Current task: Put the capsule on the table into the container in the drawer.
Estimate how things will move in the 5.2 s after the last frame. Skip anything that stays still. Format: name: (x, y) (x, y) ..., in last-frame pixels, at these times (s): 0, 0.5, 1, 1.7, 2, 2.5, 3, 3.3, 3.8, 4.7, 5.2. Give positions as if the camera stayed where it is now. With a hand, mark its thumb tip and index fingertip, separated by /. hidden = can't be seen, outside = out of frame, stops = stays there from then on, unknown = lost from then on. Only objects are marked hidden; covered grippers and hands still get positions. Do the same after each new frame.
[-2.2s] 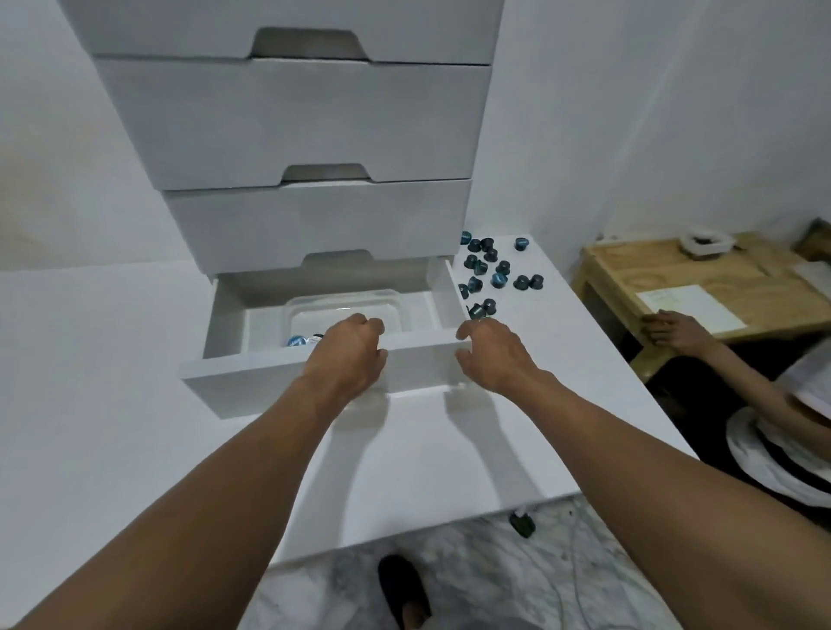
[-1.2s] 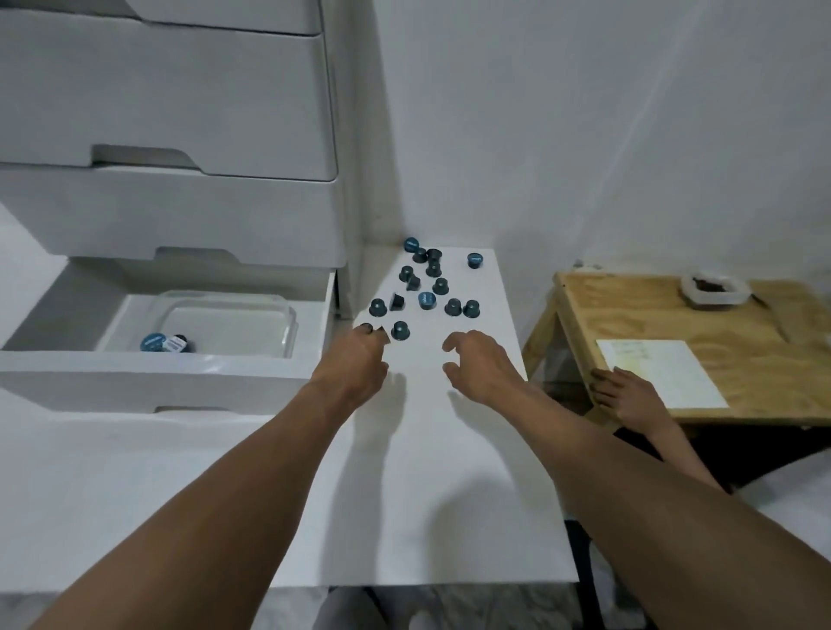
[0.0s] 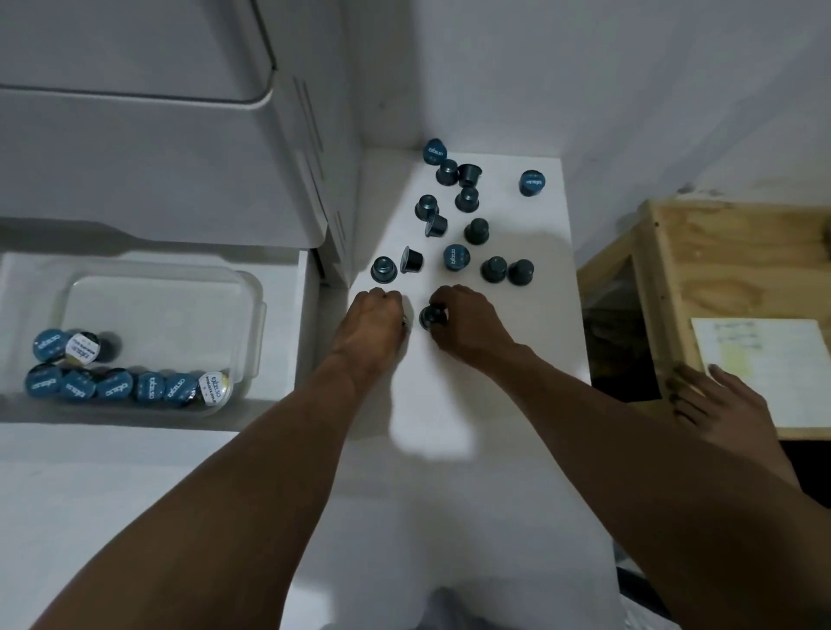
blue-lidded coffee capsule: hidden (423, 343) (335, 482) outside outside outside (54, 334) (90, 334) (103, 340) (105, 356) (105, 356)
white-lidded dark coffee capsule: (432, 316) (492, 346) (473, 487) outside outside (47, 350) (122, 342) (147, 335) (149, 340) (142, 357) (142, 357)
left hand: (399, 318)/(391, 308) (416, 355)/(417, 339) (361, 502)/(336, 464) outside outside outside (49, 355)/(64, 315) (82, 355)/(104, 317) (93, 365)/(117, 325) (67, 352)/(94, 318) outside
right hand: (439, 323)/(440, 317) (491, 359)/(475, 333) (448, 498)/(471, 482) outside outside (37, 379)/(25, 331) (116, 360)/(116, 321) (137, 352)/(145, 314) (139, 344)/(148, 321) (147, 355)/(156, 327) (94, 355)/(131, 316)

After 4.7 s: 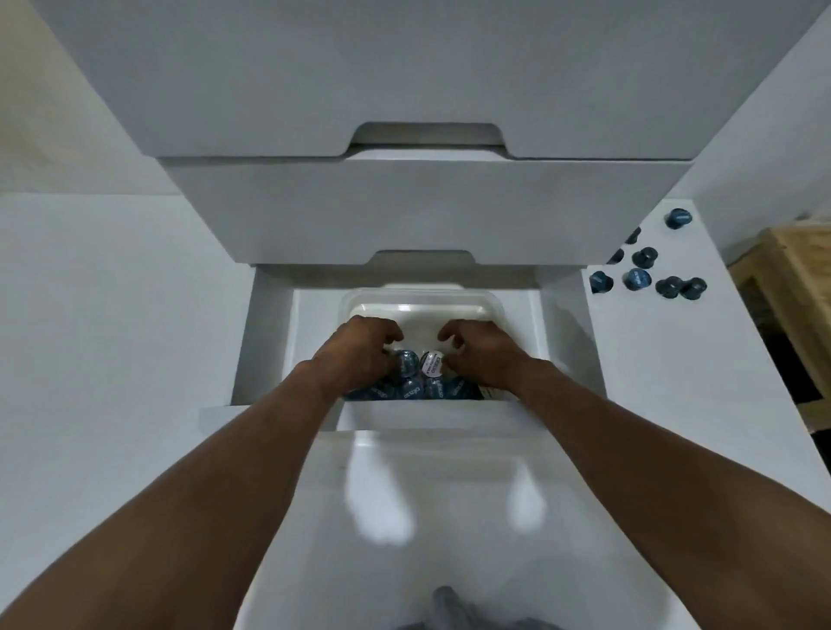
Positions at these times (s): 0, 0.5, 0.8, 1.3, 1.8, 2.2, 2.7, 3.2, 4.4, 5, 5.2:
white-lidded dark coffee capsule: (586, 330) (586, 330) (586, 330) (586, 330) (586, 330) (586, 330) hidden hidden outside (801, 627) (625, 628)
white-lidded dark coffee capsule: (582, 293) (582, 293) (582, 293) (582, 293) (582, 293) (582, 293) (582, 293) (584, 288) outside outside (789, 590)
left hand: (393, 357)/(399, 332) (397, 341)/(386, 317) (452, 399)/(432, 375) (668, 524)/(621, 480) outside/(786, 454) (711, 391)/(682, 367) (597, 321)/(585, 311) (573, 314)/(562, 315) outside (815, 614)/(762, 576) outside/(600, 564)
right hand: (446, 359)/(441, 338) (518, 338)/(519, 312) (627, 418)/(638, 367) (808, 564)/(808, 498) outside (780, 368)/(763, 332) (629, 293)/(616, 283) (592, 288)/(584, 286) outside outside (716, 580)/(710, 517)

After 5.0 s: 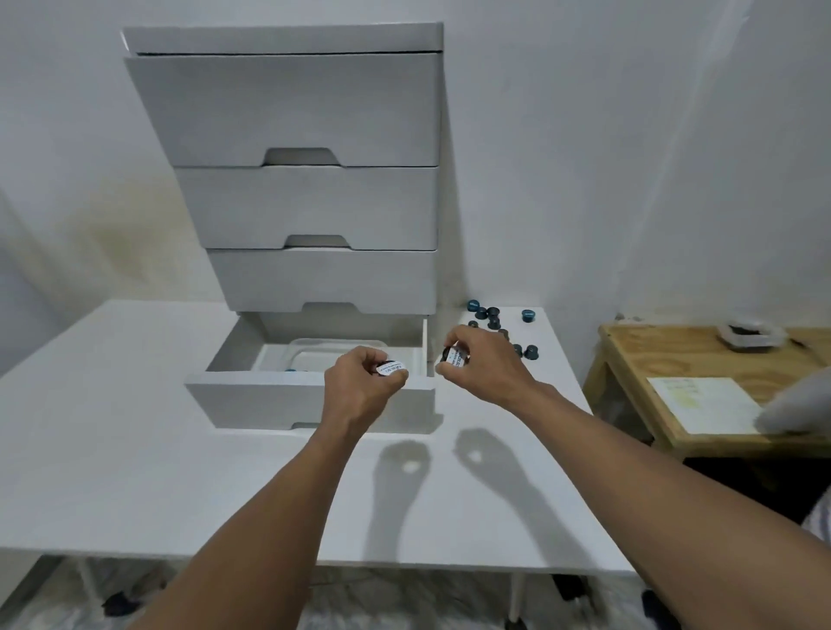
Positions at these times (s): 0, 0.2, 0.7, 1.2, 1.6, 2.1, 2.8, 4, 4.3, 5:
white-lidded dark coffee capsule: (391, 369) (331, 377) (295, 346) (325, 342) (342, 355) (350, 365) (353, 376) stops
white-lidded dark coffee capsule: (456, 356) (395, 360) (354, 336) (365, 344) (371, 359) (372, 367) (371, 375) stops
left hand: (404, 371)/(391, 363) (343, 384)/(333, 366) (304, 355)/(302, 340) (328, 349)/(330, 334) (342, 361)/(347, 348) (350, 366)/(355, 356) (349, 370)/(356, 366) (338, 345)/(336, 337) (333, 330)/(328, 325) (389, 392)/(380, 381)
right hand: (440, 366)/(446, 351) (379, 373)/(381, 350) (343, 343)/(340, 331) (362, 350)/(359, 335) (367, 364)/(369, 352) (365, 367)/(369, 357) (366, 370)/(369, 367) (378, 345)/(386, 340) (381, 335)/(389, 324) (464, 388)/(474, 373)

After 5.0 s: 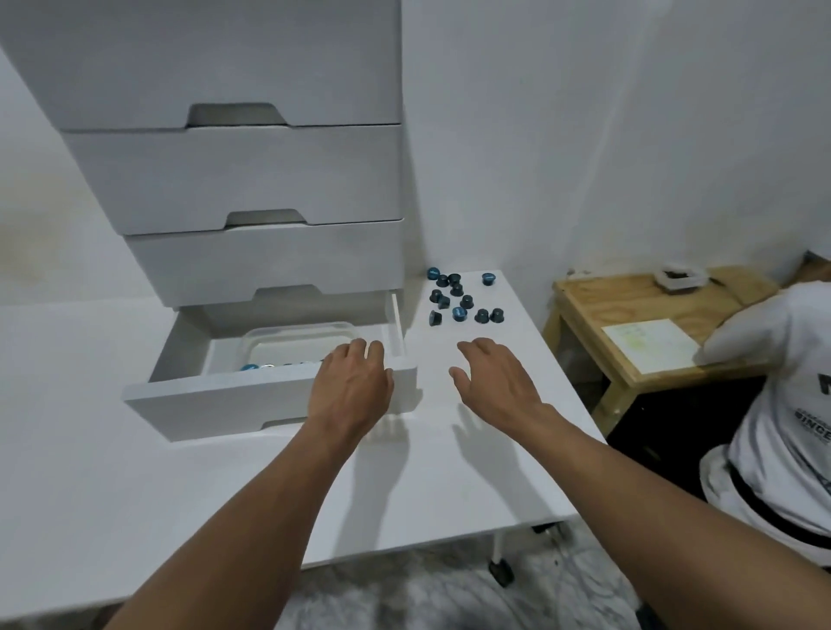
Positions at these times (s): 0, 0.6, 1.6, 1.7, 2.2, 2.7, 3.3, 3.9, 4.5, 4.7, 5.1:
blue-lidded coffee capsule: (482, 316) (482, 316) (482, 316) (483, 316) (484, 326) (483, 314) (506, 304) (465, 310) (289, 348) (262, 345) (235, 318)
white-lidded dark coffee capsule: (497, 316) (497, 316) (497, 316) (496, 315) (493, 323) (499, 312) (538, 298) (511, 303) (354, 337) (328, 333) (297, 312)
left hand: (379, 380)/(367, 369) (513, 338)/(501, 336) (484, 303)/(476, 302) (485, 304)/(478, 303) (482, 315)/(480, 317) (478, 301)/(478, 299) (508, 307)/(512, 299) (486, 310)/(470, 300) (295, 353)/(279, 332) (262, 352)/(254, 336) (235, 319)/(231, 307)
right hand: (457, 366)/(463, 348) (570, 319)/(568, 313) (502, 299)/(500, 296) (500, 302)/(497, 296) (496, 310)/(495, 311) (502, 302)/(503, 305) (553, 296)/(540, 293) (520, 305)/(518, 291) (345, 346)/(346, 329) (320, 343)/(319, 325) (294, 320)/(290, 305)

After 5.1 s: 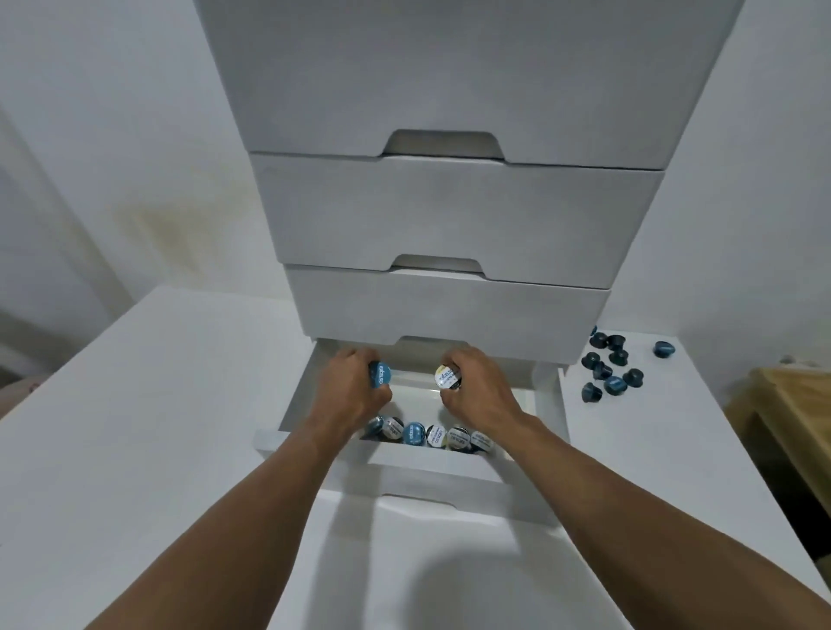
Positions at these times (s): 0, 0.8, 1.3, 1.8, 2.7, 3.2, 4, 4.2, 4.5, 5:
blue-lidded coffee capsule: (379, 374) (381, 382) (384, 395) (384, 400) (383, 406) (382, 407) stops
white-lidded dark coffee capsule: (447, 377) (420, 391) (410, 398) (408, 400) (400, 407) stops
left hand: (384, 385)/(381, 367) (383, 392)/(386, 367) (384, 399)/(392, 380) (379, 401)/(386, 389) (372, 402)/(383, 394) (370, 403)/(381, 397) (406, 382)/(405, 371) (465, 407)/(458, 392) (557, 452)/(550, 423) (657, 493)/(647, 460)
right hand: (448, 394)/(445, 374) (413, 399)/(414, 378) (407, 405)/(409, 384) (405, 406)/(405, 386) (394, 414)/(399, 393) (388, 422)/(398, 394) (457, 402)/(466, 384) (525, 425)/(531, 404) (632, 468)/(634, 439) (732, 511)/(741, 471)

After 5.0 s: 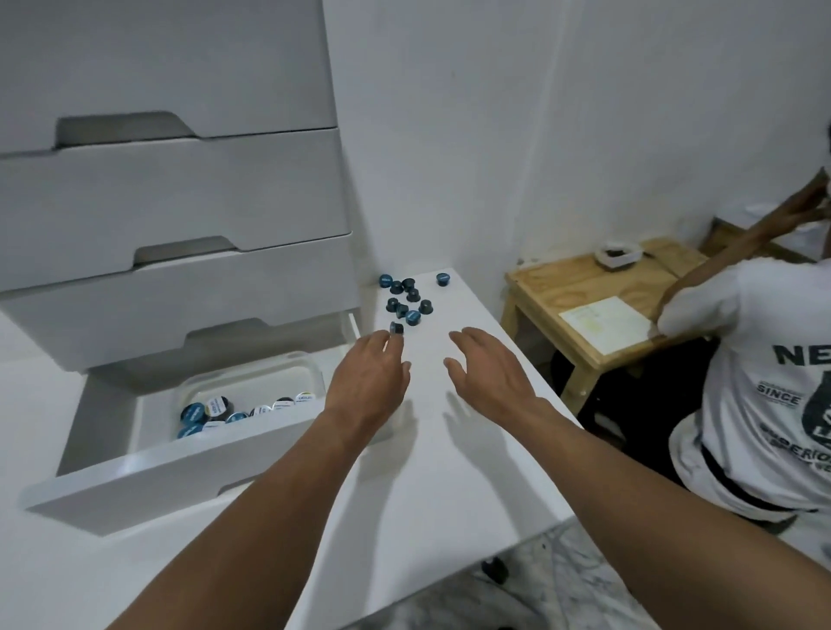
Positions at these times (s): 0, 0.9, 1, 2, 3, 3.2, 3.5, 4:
blue-lidded coffee capsule: (396, 329) (396, 329) (396, 329) (400, 328) (424, 321) (390, 334) (270, 384) (190, 392)
blue-lidded coffee capsule: (413, 317) (413, 317) (413, 317) (417, 315) (464, 301) (435, 316) (337, 359) (241, 372)
left hand: (403, 365)/(394, 346) (432, 331)/(420, 314) (427, 338)/(418, 319) (403, 325)/(394, 323) (444, 323)/(420, 301) (409, 341)/(389, 321) (292, 395)/(266, 368) (202, 401)/(180, 373)
right hand: (450, 356)/(455, 330) (455, 303)/(446, 290) (450, 309)/(441, 298) (421, 316)/(416, 314) (467, 309)/(457, 294) (441, 325)/(432, 313) (350, 369)/(329, 356) (237, 385)/(227, 361)

